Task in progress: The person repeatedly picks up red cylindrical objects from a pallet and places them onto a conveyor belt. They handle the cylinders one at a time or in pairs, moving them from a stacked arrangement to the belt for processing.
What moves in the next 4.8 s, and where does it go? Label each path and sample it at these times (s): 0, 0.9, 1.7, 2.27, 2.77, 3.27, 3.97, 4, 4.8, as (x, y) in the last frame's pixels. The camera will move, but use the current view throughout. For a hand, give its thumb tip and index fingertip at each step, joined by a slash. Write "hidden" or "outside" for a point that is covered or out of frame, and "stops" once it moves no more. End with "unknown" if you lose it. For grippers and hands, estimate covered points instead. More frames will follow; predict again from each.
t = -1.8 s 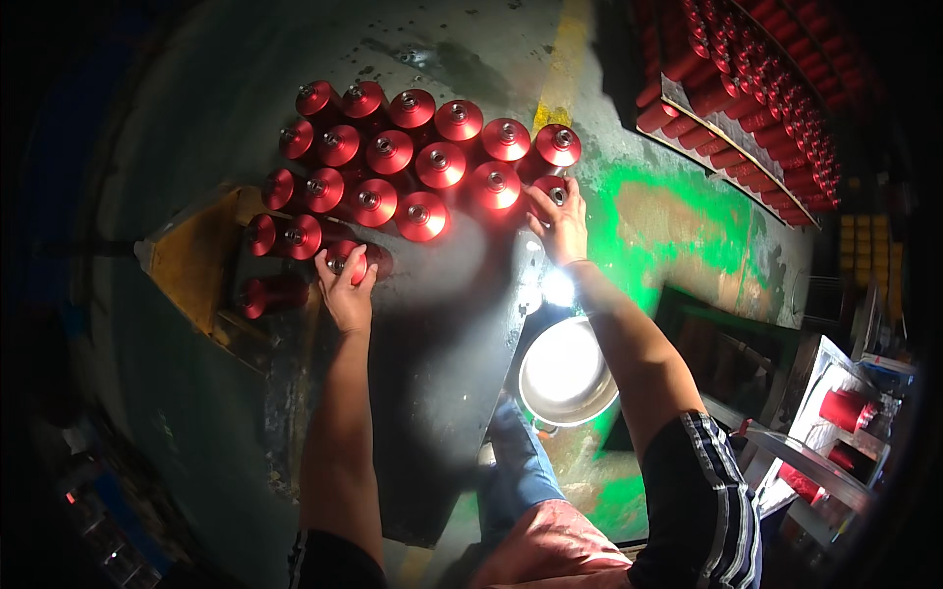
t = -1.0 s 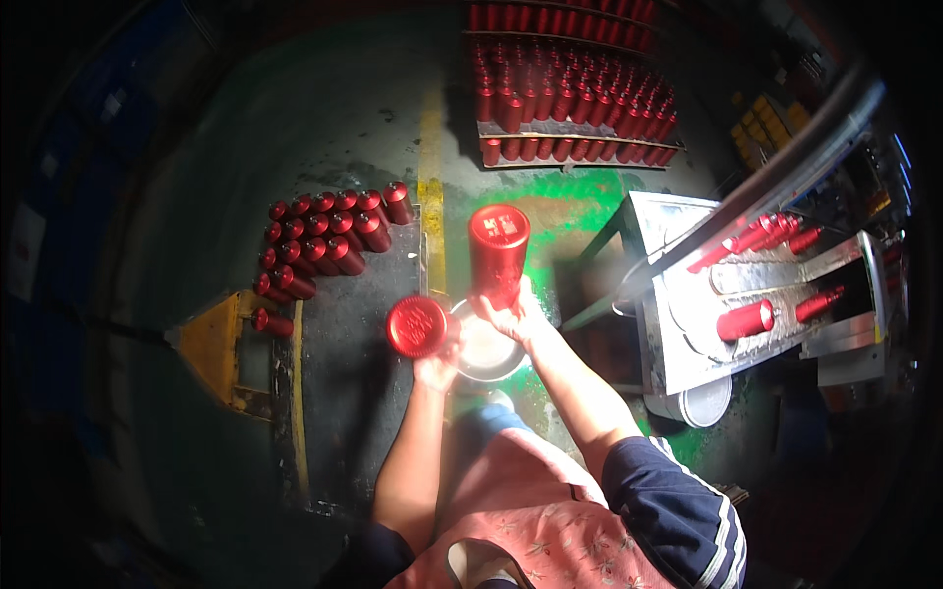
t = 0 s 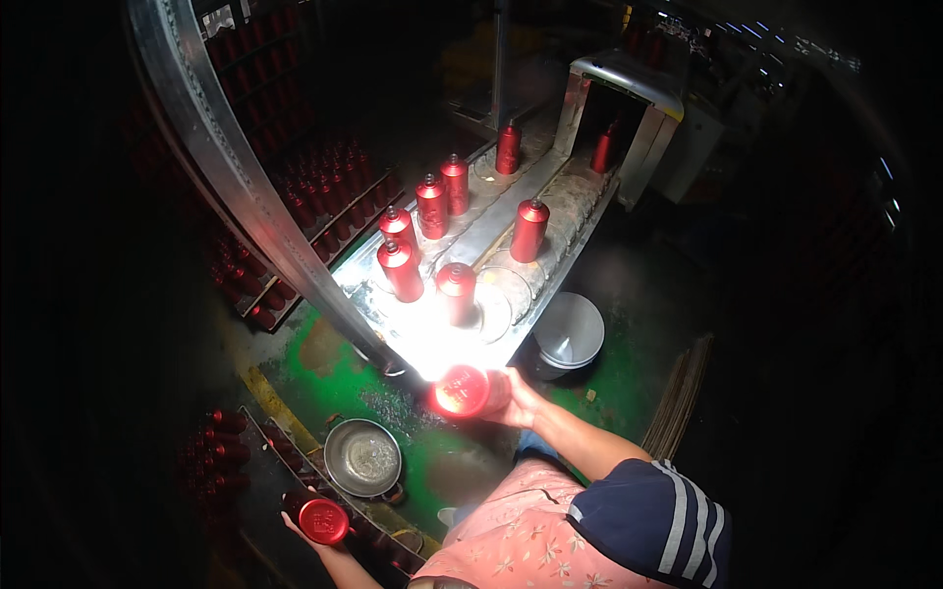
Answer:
red metal bottle: (317, 517) (550, 200) hidden hidden hidden hidden hidden hidden hidden
red metal bottle: (471, 392) (573, 167) hidden hidden hidden hidden hidden hidden hidden
left hand: (282, 511)/(287, 491) (562, 210)/(558, 193) (506, 351)/(511, 349) (337, 579)/(355, 558) outside/(345, 580) (266, 542)/(273, 537) (171, 423)/(178, 428) (170, 415)/(174, 422) (169, 415)/(176, 408)
right hand: (498, 363)/(467, 376) (564, 167)/(564, 150) (588, 261)/(583, 250) (428, 347)/(411, 342) (328, 337)/(309, 333) (342, 302)/(328, 292) (282, 258)/(271, 252) (281, 254)/(271, 248) (149, 303)/(143, 310)

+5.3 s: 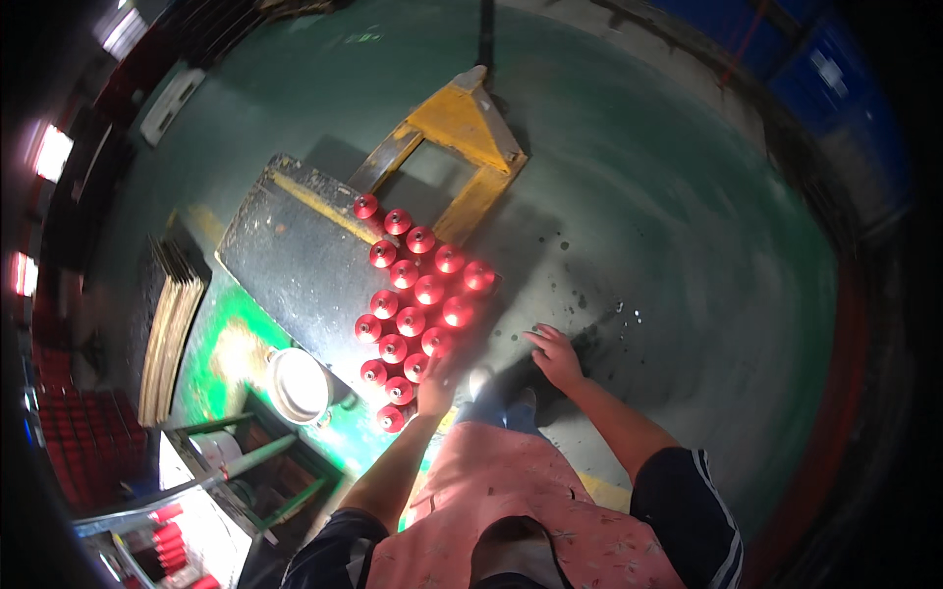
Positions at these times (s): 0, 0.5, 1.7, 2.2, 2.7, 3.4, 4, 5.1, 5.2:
red metal bottle: (458, 311) (458, 311) (331, 476) (196, 437) (171, 422) (157, 414) (195, 516) (153, 534) (150, 546)
red metal bottle: (477, 277) (477, 277) (369, 354) (205, 386) (174, 378) (187, 399) (243, 479) (151, 527) (150, 536)
left hand: (457, 374)/(449, 351) (479, 335)/(473, 309) (318, 495)/(312, 483) (199, 451)/(208, 427) (180, 420)/(187, 405) (171, 407)/(182, 396) (191, 490)/(203, 484) (162, 518)/(154, 513) (154, 528)/(146, 525)
right hand: (537, 352)/(527, 334) (485, 300)/(466, 283) (407, 316)/(402, 288) (239, 367)/(227, 384) (201, 368)/(189, 386) (230, 388)/(204, 394) (272, 452)/(254, 449) (167, 515)/(156, 512) (164, 523)/(153, 519)

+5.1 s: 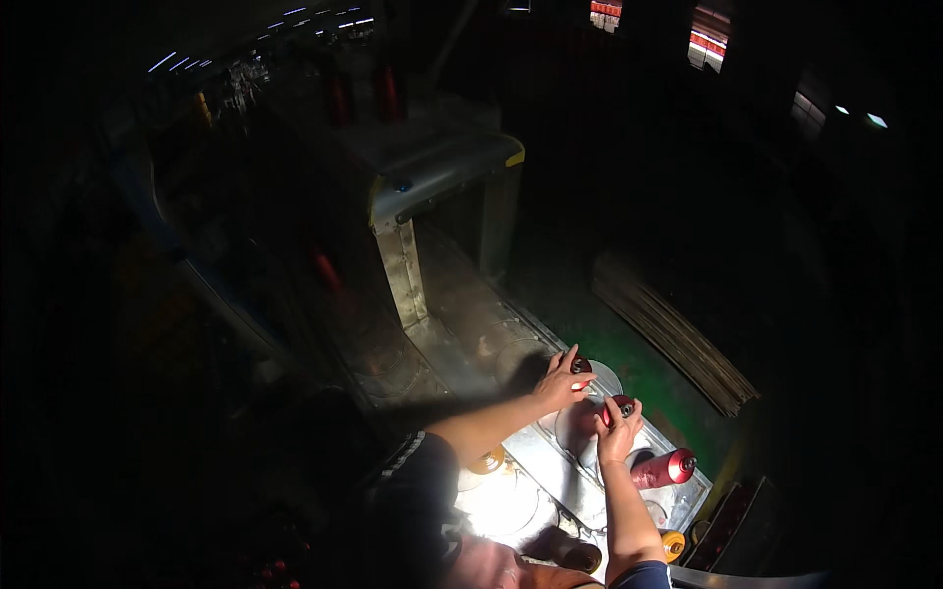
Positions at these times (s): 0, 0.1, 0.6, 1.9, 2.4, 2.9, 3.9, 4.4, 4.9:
red metal bottle: (576, 375) (570, 371) (652, 527) hidden hidden hidden hidden hidden hidden
red metal bottle: (616, 415) (605, 407) (667, 527) hidden hidden hidden hidden hidden hidden
red metal bottle: hidden hidden hidden outside outside (741, 576) (754, 579) outside (600, 488)
left hand: (581, 390)/(593, 375) (580, 375)/(589, 355) outside outside outside (719, 564)/(719, 574) (728, 566)/(727, 578) outside (603, 433)/(608, 399)
right hand: (597, 423)/(608, 399) (591, 418)/(601, 391) outside outside outside outside outside outside outside

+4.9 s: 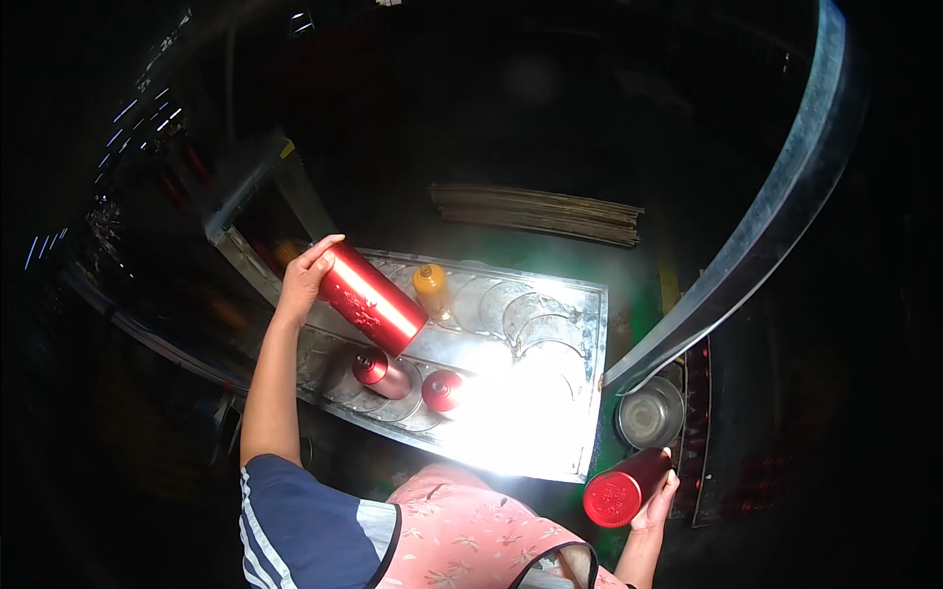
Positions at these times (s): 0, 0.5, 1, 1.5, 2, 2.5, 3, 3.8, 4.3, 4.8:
red metal bottle: (368, 297) (349, 259) (301, 261) (301, 261) hidden hidden hidden hidden hidden hidden
red metal bottle: (628, 487) (439, 264) (372, 255) (331, 266) hidden hidden hidden hidden hidden hidden
red metal bottle: (740, 512) (740, 512) (740, 512) (740, 512) (740, 512) (740, 512) (725, 535) (714, 483) (652, 389) (649, 365)
red metal bottle: (757, 511) (757, 511) (757, 511) (757, 511) (757, 511) (757, 511) (743, 534) (736, 531) (693, 473) (677, 443)
left hand: (333, 254)/(341, 238) (371, 271)/(370, 252) (355, 275)/(353, 263) (324, 276)/(331, 267) (639, 500)/(646, 497) (714, 550)/(738, 545) (728, 542)/(737, 544) (733, 461)/(732, 442) (679, 375)/(693, 389) (673, 359)/(687, 376)
right hand: (675, 469)/(665, 448) (457, 285)/(453, 259) (389, 282)/(381, 263) (498, 466)/(503, 447) (665, 559)/(681, 548) (733, 561)/(752, 545) (744, 533)/(758, 520) (757, 534)/(769, 522) (707, 432)/(689, 432) (698, 418)/(687, 405)

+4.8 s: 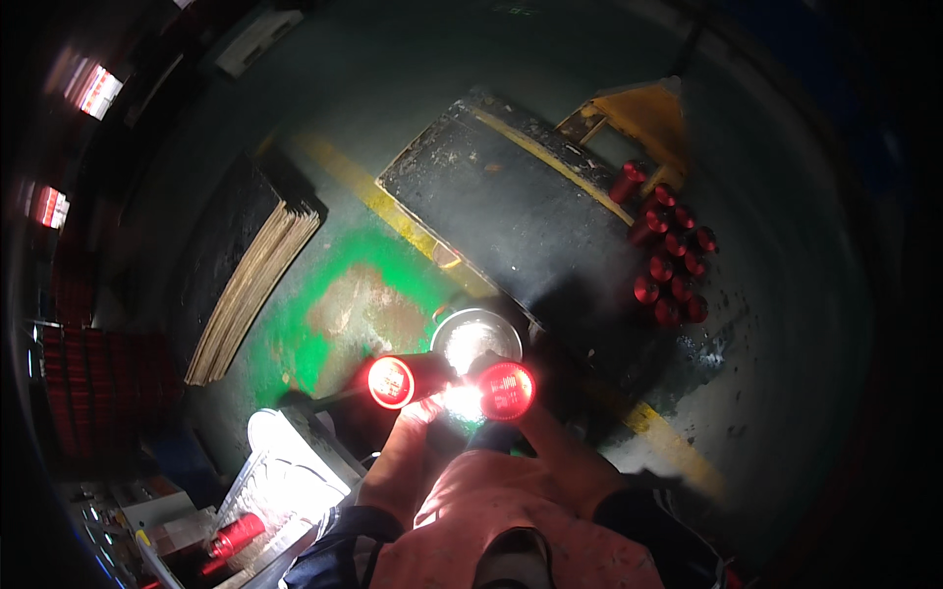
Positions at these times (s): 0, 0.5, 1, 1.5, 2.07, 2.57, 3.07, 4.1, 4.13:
red metal bottle: (405, 380) (413, 371) (456, 490) (327, 578) (231, 523) (222, 557) (222, 557) hidden hidden
red metal bottle: (502, 392) (520, 392) (578, 484) (544, 555) (236, 561) (218, 554) (230, 573) hidden hidden
left hand: (413, 363)/(440, 359) (408, 351)/(437, 348) (439, 470)/(455, 455) (269, 573)/(273, 556) (237, 525)/(226, 517) (305, 588)/(286, 571) (329, 560)/(314, 547) (647, 330)/(659, 306) (647, 327)/(661, 303)
right hand: (496, 362)/(473, 365) (521, 360)/(498, 361) (580, 455)/(566, 456) (550, 520)/(518, 530) (253, 562)/(232, 550) (236, 558)/(221, 554) outside (703, 384)/(715, 358) (702, 375)/(713, 349)

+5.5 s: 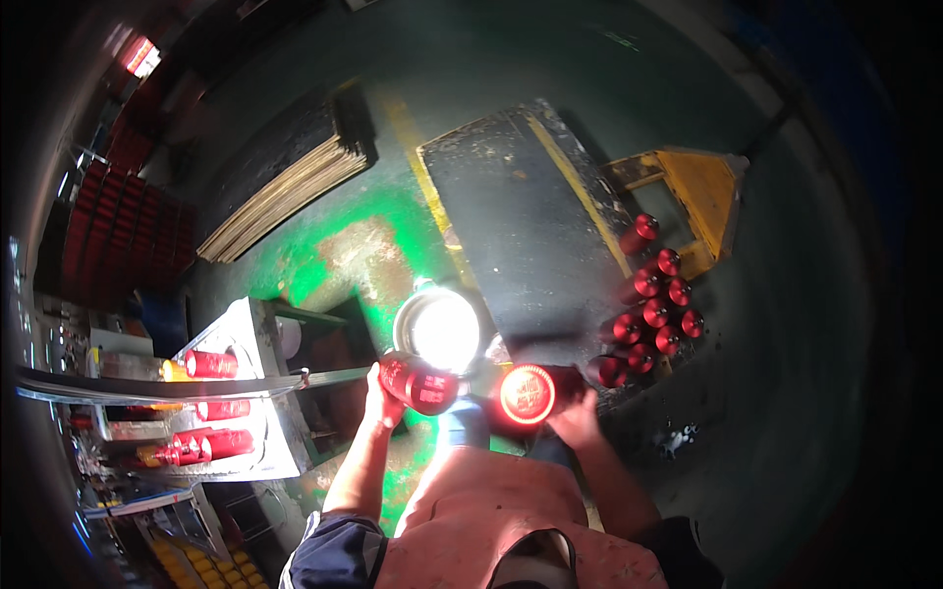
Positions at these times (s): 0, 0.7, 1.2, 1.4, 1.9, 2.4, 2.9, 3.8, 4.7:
red metal bottle: (417, 383) (370, 336) (368, 358) (369, 409) (266, 494) (212, 434) (250, 411) (250, 411) hidden
red metal bottle: (539, 392) (423, 319) (443, 366) (461, 419) (376, 469) (194, 488) (197, 448) (208, 452) hidden
left hand: (376, 360)/(398, 350) (359, 324)/(386, 323) (340, 351)/(358, 346) (299, 410)/(311, 406) (207, 516)/(210, 502) (181, 455)/(172, 446) (164, 450)/(153, 448) (182, 469)/(176, 464) (479, 406)/(488, 398)
right hand: (584, 381)/(558, 370) (433, 322)/(411, 317) (448, 365)/(426, 357) (474, 416)/(444, 411) (388, 450)/(368, 449) (193, 482)/(191, 458) (210, 458)/(196, 447) (239, 477)/(219, 463) (549, 474)/(563, 460)

